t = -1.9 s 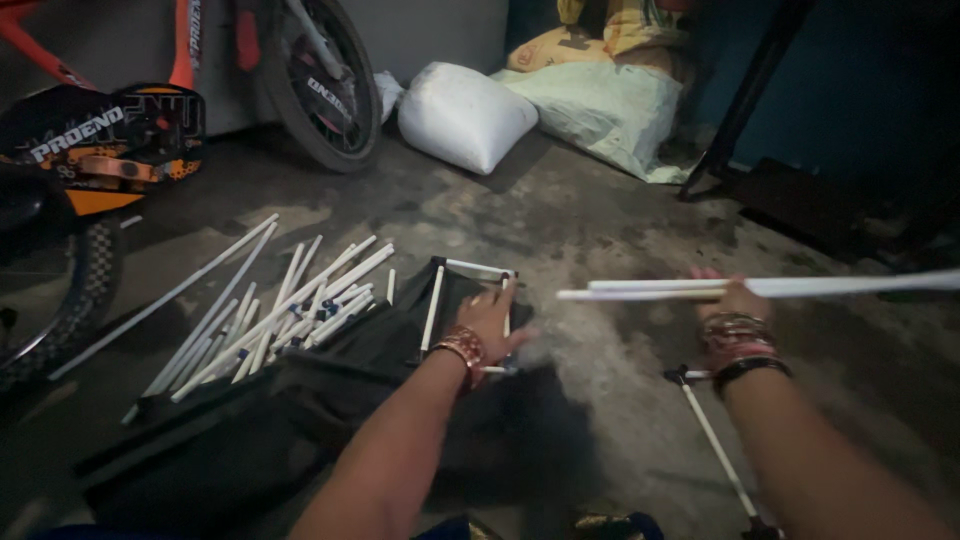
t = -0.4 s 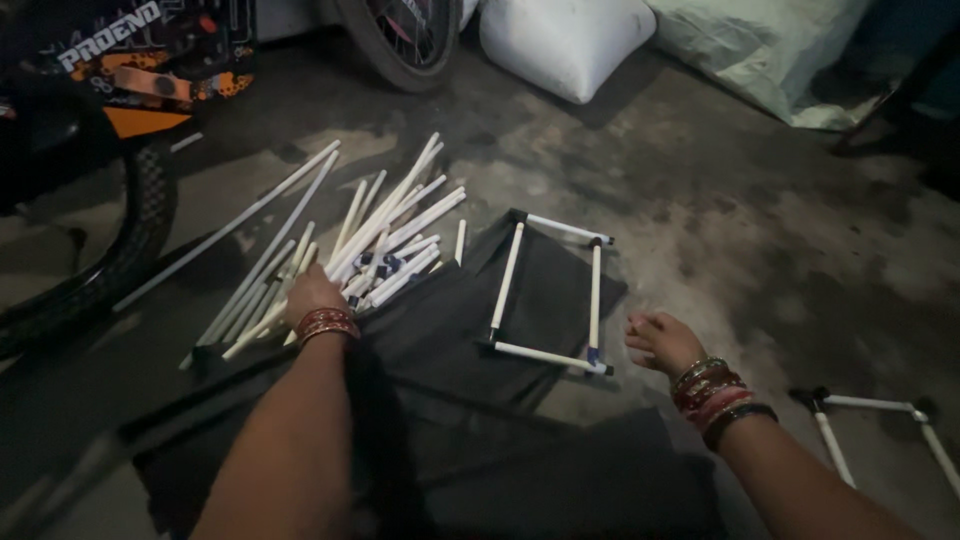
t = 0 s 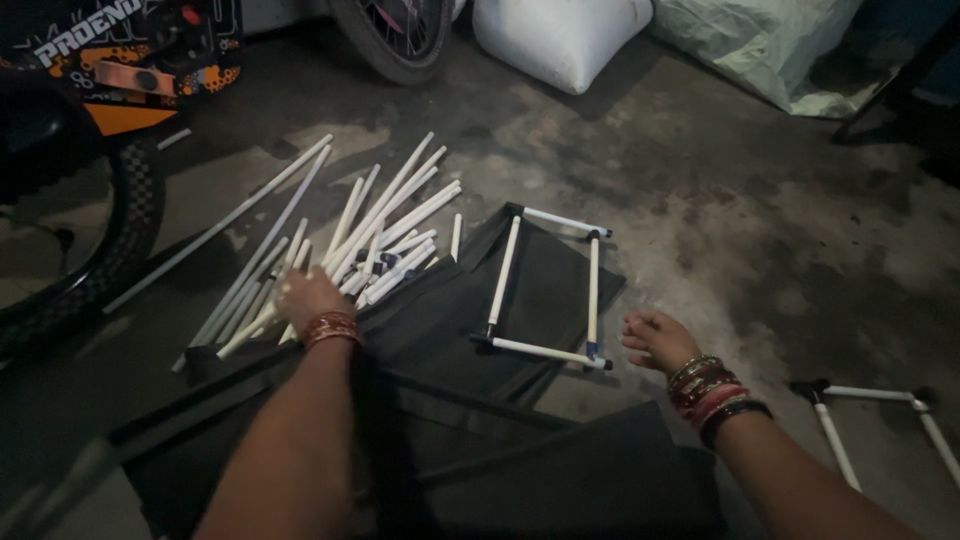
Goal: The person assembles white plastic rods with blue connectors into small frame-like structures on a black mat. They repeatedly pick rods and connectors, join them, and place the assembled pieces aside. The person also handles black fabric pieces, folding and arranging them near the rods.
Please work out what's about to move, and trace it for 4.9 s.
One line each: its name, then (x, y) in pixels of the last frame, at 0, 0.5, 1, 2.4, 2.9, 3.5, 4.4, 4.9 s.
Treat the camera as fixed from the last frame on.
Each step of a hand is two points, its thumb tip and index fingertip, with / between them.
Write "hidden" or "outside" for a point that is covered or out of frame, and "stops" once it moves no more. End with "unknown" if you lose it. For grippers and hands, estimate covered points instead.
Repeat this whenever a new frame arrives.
medium white plastic rod: (504, 272) (508, 270) (645, 220) (651, 284) (678, 328) (661, 315) (596, 296) (686, 291)
medium white plastic rod: (593, 289) (593, 289) (761, 210) (655, 223) (686, 213) (731, 218) (688, 336) (690, 345)
short white plastic rod: (558, 220) (558, 220) (662, 137) (527, 228) (523, 326) (594, 327) (684, 330) (771, 290)
short white plastic rod: (542, 351) (553, 351) (765, 300) (816, 274) (842, 263) (883, 291) (782, 432) (789, 482)
blue and black corner connector: (597, 233) (597, 233) (710, 142) hidden hidden hidden (730, 287) (747, 257)
blue and black corner connector: (597, 359) (605, 356) (817, 286) (782, 223) (812, 198) (862, 224) (771, 381) (769, 387)
black corner connector: (485, 337) (574, 323) (680, 307) (767, 326) (764, 325) (783, 337) hidden hidden
black corner connector: (513, 210) (513, 210) (604, 141) (509, 237) (527, 296) (508, 300) (634, 371) (794, 321)
left hand: (334, 300)/(321, 283) (518, 345)/(509, 335) (682, 310)/(677, 295) (759, 333)/(767, 311) (745, 341)/(729, 318) (683, 292)/(696, 273) (544, 237)/(546, 232) (617, 252)/(588, 240)
right hand: (633, 320)/(628, 322) (635, 325)/(627, 325) (700, 285)/(672, 297) (784, 264)/(754, 301) (793, 263)/(769, 304) (829, 283)/(786, 313) (762, 381)/(764, 388) (783, 310)/(757, 320)

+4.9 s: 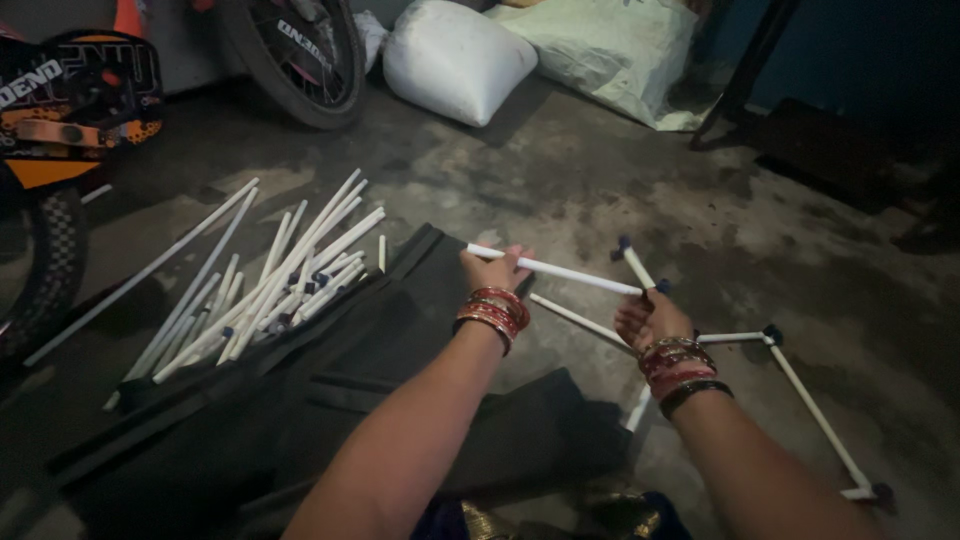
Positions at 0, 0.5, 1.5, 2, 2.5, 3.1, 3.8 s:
medium white plastic rod: (555, 270) (575, 278) (582, 266) (544, 232) (319, 295) hidden hidden
short white plastic rod: (641, 270) (666, 279) (689, 266) (681, 260) (586, 273) (558, 288) (553, 292)
blue and black corner connector: (621, 246) (659, 251) (684, 229) (680, 220) (557, 232) (516, 255) (498, 257)
black corner connector: (657, 291) (666, 320) (678, 313) (667, 311) (609, 332) (603, 334) (609, 317)
left hand: (515, 252)/(491, 246) (531, 259)/(516, 241) (521, 241)/(521, 227) (461, 207)/(465, 246) (301, 292)/(312, 297) (454, 261)/(438, 230) (492, 244)/(493, 273)
right hand: (649, 284)/(632, 295) (666, 300)/(654, 304) (680, 288)/(670, 290) (674, 285)/(661, 292) (603, 304)/(593, 300) (588, 304)/(569, 313) (581, 319)/(578, 308)

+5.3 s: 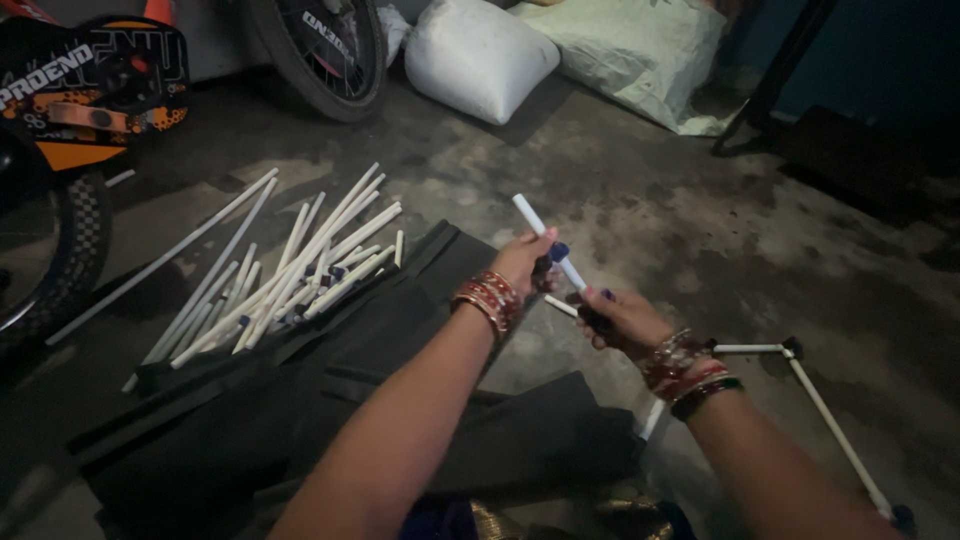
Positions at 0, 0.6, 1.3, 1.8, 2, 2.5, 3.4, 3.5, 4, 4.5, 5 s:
short white plastic rod: (550, 243) (558, 231) (568, 240) (555, 236) (550, 232) (544, 233) (555, 233) (550, 227) (534, 228) (542, 233) (550, 232)
blue and black corner connector: (555, 255) (571, 247) (577, 253) (564, 246) (566, 243) (556, 240) (567, 240) (558, 234) (544, 233) (555, 237) (561, 238)
black corner connector: (594, 315) (606, 289) (603, 293) (610, 288) (608, 286) (602, 281) (602, 290) (597, 288) (590, 278) (591, 287) (604, 288)
left hand: (549, 233)/(554, 243) (566, 226)/(572, 232) (568, 236)/(578, 242) (555, 232)/(565, 231) (556, 226)/(565, 232) (547, 227)/(557, 230) (555, 223)/(564, 229) (552, 214)/(563, 224) (542, 215)/(551, 225) (544, 217)/(553, 228) (552, 221)/(560, 228)
right hand: (588, 288)/(583, 303) (575, 294)/(588, 300) (578, 310)/(597, 296) (589, 290)/(584, 278) (587, 301)/(584, 264) (584, 289)/(586, 267) (575, 293)/(598, 270) (599, 266)/(587, 266) (587, 283)/(598, 258) (573, 301)/(599, 264) (579, 291)/(592, 277)

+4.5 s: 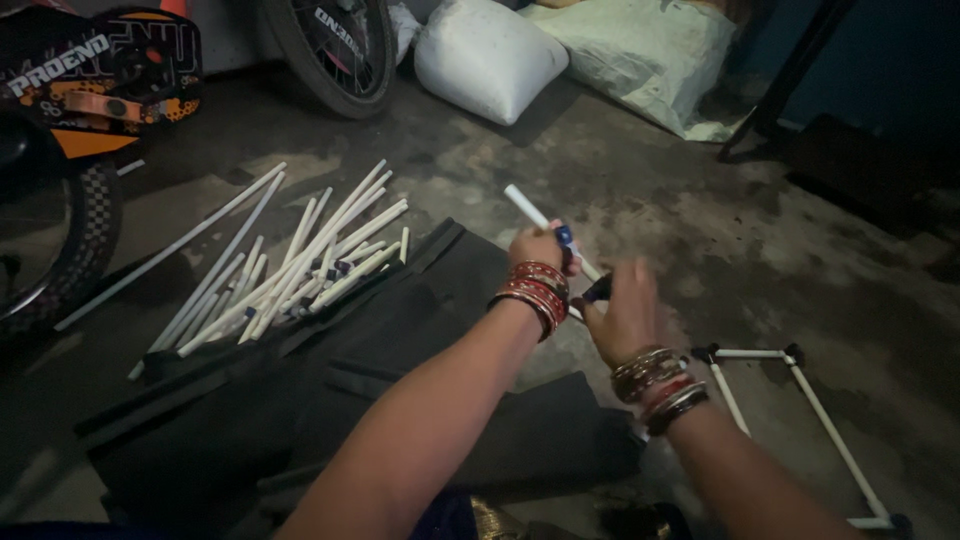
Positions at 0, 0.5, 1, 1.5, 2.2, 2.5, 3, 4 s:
medium white plastic rod: (589, 312) (589, 312) (589, 312) (589, 312) (589, 312) (589, 263) (606, 247) (670, 251)
short white plastic rod: (552, 233) (560, 231) (580, 266) (497, 268) (342, 264) (348, 253) (336, 262) hidden
short white plastic rod: (653, 422) (653, 422) (653, 422) (653, 422) (653, 422) (657, 414) (681, 371) (737, 353)
blue and black corner connector: (564, 237) (570, 239) (582, 280) (509, 274) (424, 272) (399, 272) (348, 271) hidden
blue and black corner connector: hidden hidden hidden hidden hidden hidden (687, 337) (739, 291)
black corner connector: hidden hidden hidden hidden hidden hidden (669, 436) (709, 421)
black corner connector: (598, 288) (611, 290) (622, 305) hidden hidden hidden hidden hidden
left hand: (552, 217)/(561, 228) (561, 222)/(568, 229) (593, 263)/(591, 275) (504, 257)/(511, 258) (343, 267)/(327, 257) (354, 270)/(326, 255) (503, 276)/(507, 264) (580, 277)/(580, 276)
right hand: (579, 301)/(607, 265) (586, 292)/(599, 279) (630, 274)/(619, 286) (612, 278)/(589, 294) (642, 337)/(639, 343) (670, 382)/(679, 389) (680, 358)/(678, 357) (750, 290)/(714, 301)

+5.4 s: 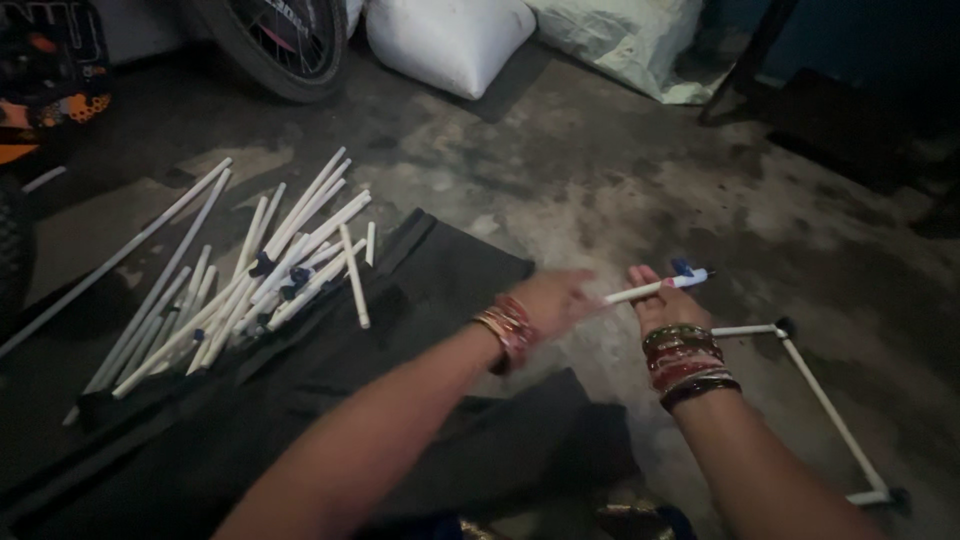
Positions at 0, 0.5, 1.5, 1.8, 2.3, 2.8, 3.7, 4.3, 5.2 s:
medium white plastic rod: (354, 276) (451, 258) stops
short white plastic rod: (638, 291) (617, 294) (616, 294) (616, 295) (603, 286) (604, 284) (645, 270) (664, 289) (583, 260)
blue and black corner connector: (690, 274) (676, 291) (680, 300) (683, 293) (672, 275) (676, 278) (636, 309) (654, 305) hidden
black corner connector: hidden hidden (546, 289) (544, 292) (524, 290) (526, 289) (566, 288) (585, 277) (519, 261)
left hand: (584, 312)/(600, 287) (574, 304)/(590, 289) (560, 261)/(555, 278) (559, 256)/(548, 240) (545, 264)/(541, 293) (537, 254)/(541, 282) (575, 284)/(571, 281) (600, 287)/(589, 272) (517, 261)/(522, 241)
right hand: (667, 284)/(663, 282) (690, 275)/(675, 298) (698, 283)/(686, 285) (701, 278)/(693, 282) (694, 272)/(680, 262) (700, 280)/(684, 267) (643, 263)/(633, 281) (670, 271)/(660, 277) (621, 270)/(616, 301)

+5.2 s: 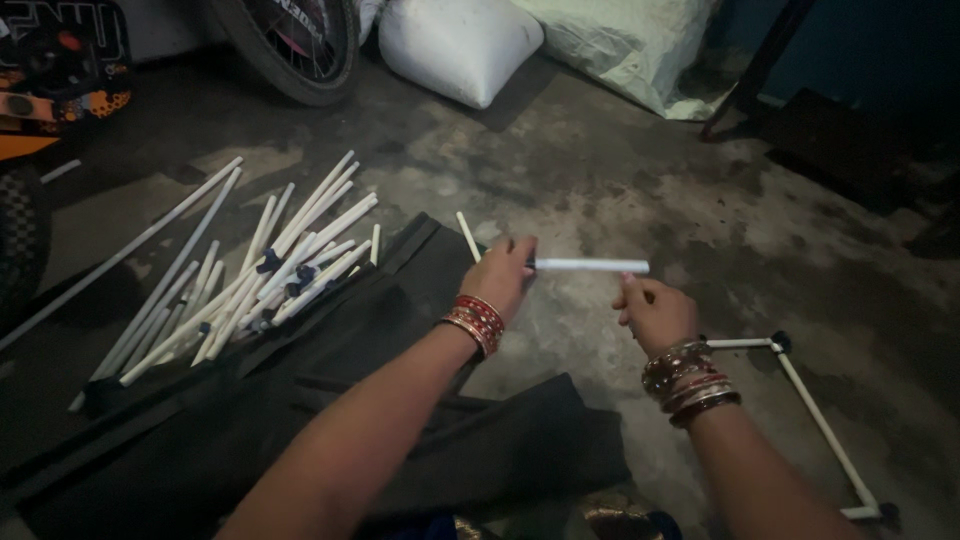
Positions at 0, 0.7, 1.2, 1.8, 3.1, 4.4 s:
short white plastic rod: (591, 266) (583, 271) (596, 321) (596, 353) (586, 314) (585, 307)
black corner connector: (528, 266) (526, 281) (565, 293) (561, 303) (551, 266) (548, 264)
left hand: (526, 266)/(532, 247) (520, 270)/(514, 270) (559, 284)/(554, 292) (463, 323)/(464, 311) (566, 267)/(563, 270) (559, 254)/(553, 269)
right hand: (625, 278)/(620, 308) (569, 292)/(577, 301) (586, 316)/(592, 340) (578, 323)/(573, 349) (575, 297)/(583, 328) (566, 310)/(572, 325)

